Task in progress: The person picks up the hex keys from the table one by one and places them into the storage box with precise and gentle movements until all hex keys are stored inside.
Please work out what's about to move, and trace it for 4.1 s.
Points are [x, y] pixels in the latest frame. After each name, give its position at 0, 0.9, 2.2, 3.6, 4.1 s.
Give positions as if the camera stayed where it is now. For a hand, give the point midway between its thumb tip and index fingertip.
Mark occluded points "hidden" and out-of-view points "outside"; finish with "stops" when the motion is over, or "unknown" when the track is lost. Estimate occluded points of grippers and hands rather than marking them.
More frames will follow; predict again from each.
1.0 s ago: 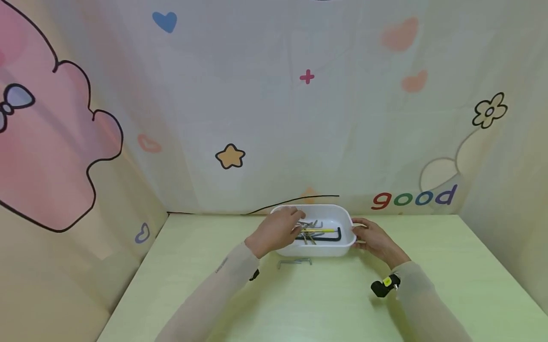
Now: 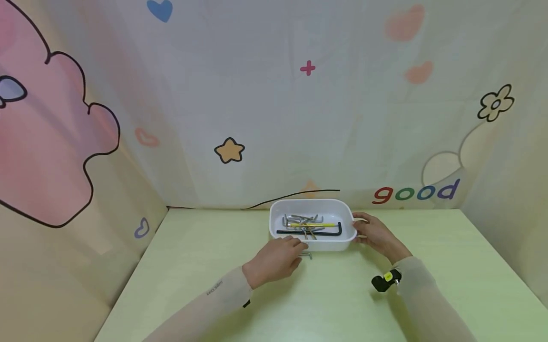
left hand: [304, 248] [301, 255] [295, 257] [296, 258] [294, 251]

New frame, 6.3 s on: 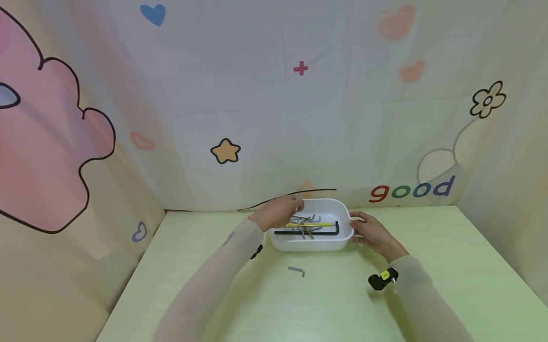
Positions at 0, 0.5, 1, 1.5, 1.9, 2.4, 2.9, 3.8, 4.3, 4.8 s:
left hand: [299, 210] [297, 210] [298, 206] [299, 206] [304, 204] [306, 208] [306, 218] [304, 250] [302, 259] [301, 260]

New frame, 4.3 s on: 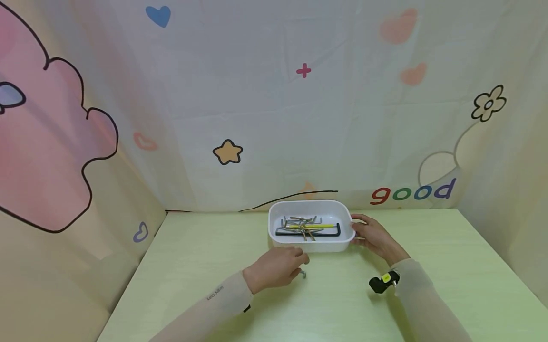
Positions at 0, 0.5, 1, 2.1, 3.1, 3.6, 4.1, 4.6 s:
small silver hex key: [302, 273] [302, 273] [302, 273] [302, 274] [303, 258] [298, 239] hidden hidden
left hand: [303, 260] [303, 262] [302, 265] [301, 262] [296, 248] [293, 231] [296, 220] [301, 212]

